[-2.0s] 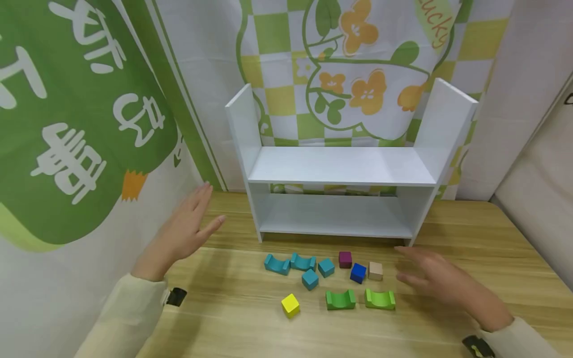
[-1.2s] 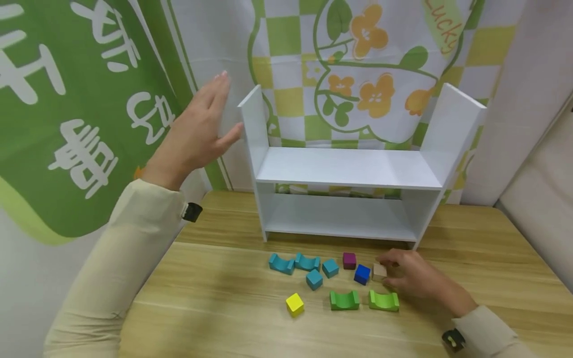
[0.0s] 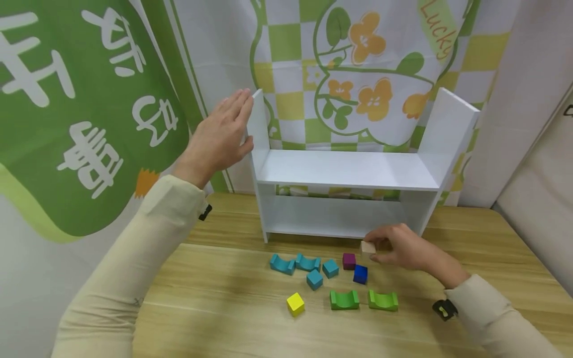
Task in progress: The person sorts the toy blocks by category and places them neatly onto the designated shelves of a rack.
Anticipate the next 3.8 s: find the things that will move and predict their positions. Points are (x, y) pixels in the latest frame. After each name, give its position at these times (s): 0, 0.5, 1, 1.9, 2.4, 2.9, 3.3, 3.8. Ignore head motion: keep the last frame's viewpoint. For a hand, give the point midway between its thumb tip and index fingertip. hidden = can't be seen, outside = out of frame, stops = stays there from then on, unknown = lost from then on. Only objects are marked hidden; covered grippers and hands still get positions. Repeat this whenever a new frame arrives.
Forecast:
natural wood cube: (368, 249) (341, 219) (310, 190) (274, 172) stops
right hand: (358, 249) (332, 220) (302, 193) (268, 174) (270, 166) (302, 178) (333, 216) (349, 259)

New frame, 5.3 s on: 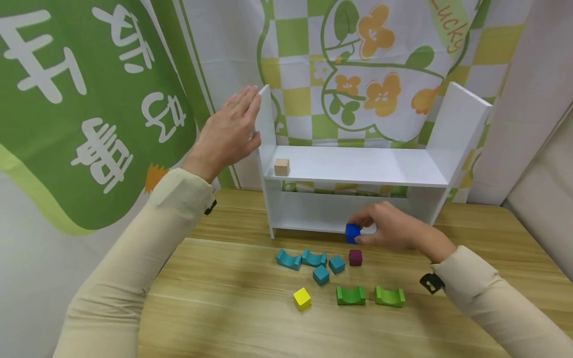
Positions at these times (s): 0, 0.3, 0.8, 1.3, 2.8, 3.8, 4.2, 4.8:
dark blue cube: (353, 233) (339, 210) (316, 180) (310, 168) stops
right hand: (343, 231) (331, 211) (308, 180) (301, 168) (333, 174) (349, 243) (347, 253) (345, 256)

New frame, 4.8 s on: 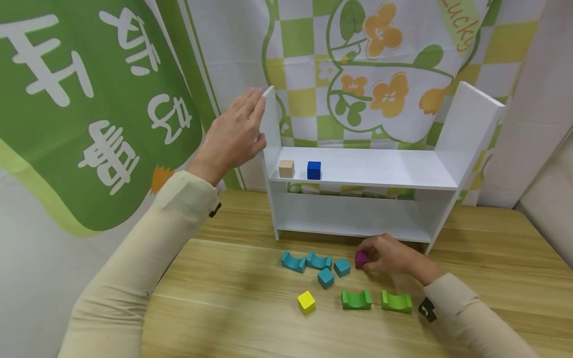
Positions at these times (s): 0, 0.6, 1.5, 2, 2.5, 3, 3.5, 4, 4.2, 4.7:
purple cube: (362, 260) (361, 242) (349, 184) (346, 172) stops
right hand: (351, 259) (350, 242) (340, 186) (336, 173) (335, 173) (339, 164) (343, 186) (341, 215) (338, 225) (334, 247)

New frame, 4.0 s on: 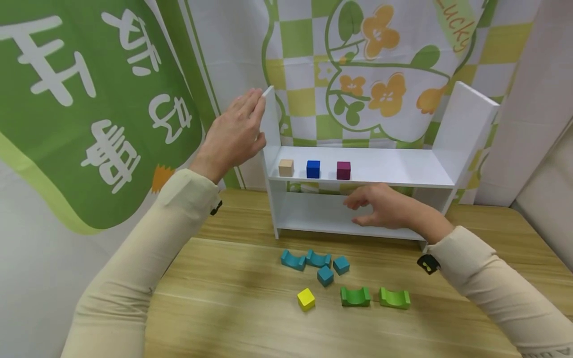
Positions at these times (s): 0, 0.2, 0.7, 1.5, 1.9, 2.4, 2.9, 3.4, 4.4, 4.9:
teal cube: (341, 265) (341, 265) (341, 265) (342, 264) (342, 265) (348, 259) (356, 242) (363, 220) (372, 178) (369, 173)
right hand: (339, 213) (337, 223) (333, 245) (332, 262) (333, 264) (338, 258) (346, 242) (353, 222) (362, 179) (360, 175)

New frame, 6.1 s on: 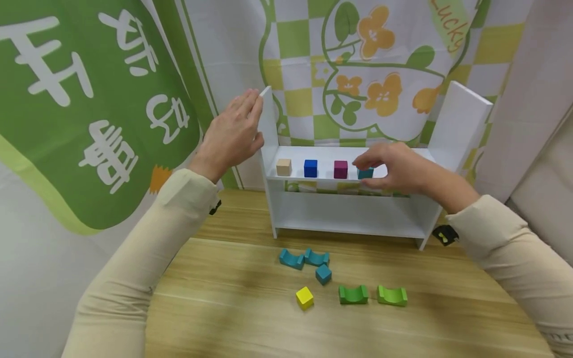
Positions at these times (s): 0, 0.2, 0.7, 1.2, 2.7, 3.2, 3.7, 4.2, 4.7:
teal cube: (323, 273) (323, 273) (323, 273) (323, 273) (326, 279) (336, 264) (357, 245) (382, 214) (393, 185)
right hand: (349, 176) (341, 197) (327, 234) (320, 263) (316, 277) (328, 264) (348, 247) (373, 216) (383, 188)

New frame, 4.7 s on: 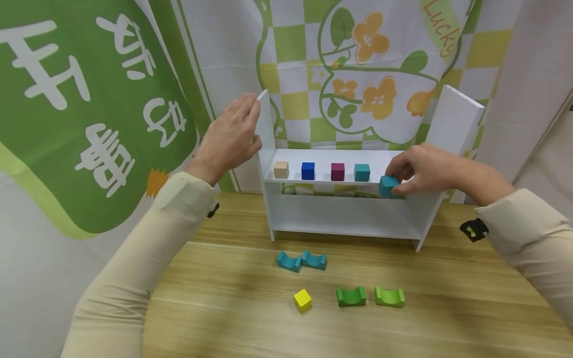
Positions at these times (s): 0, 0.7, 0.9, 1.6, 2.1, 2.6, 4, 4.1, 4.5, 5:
teal cube: (389, 186) (387, 174) stops
yellow cube: (303, 299) (303, 299) (303, 299) (303, 299) (303, 299) (303, 299) (302, 299) (302, 299) (308, 297) (333, 280)
right hand: (379, 189) (379, 176) (378, 175) (376, 169) (358, 192) (329, 232) (295, 299) (295, 299) (300, 297) (324, 281)

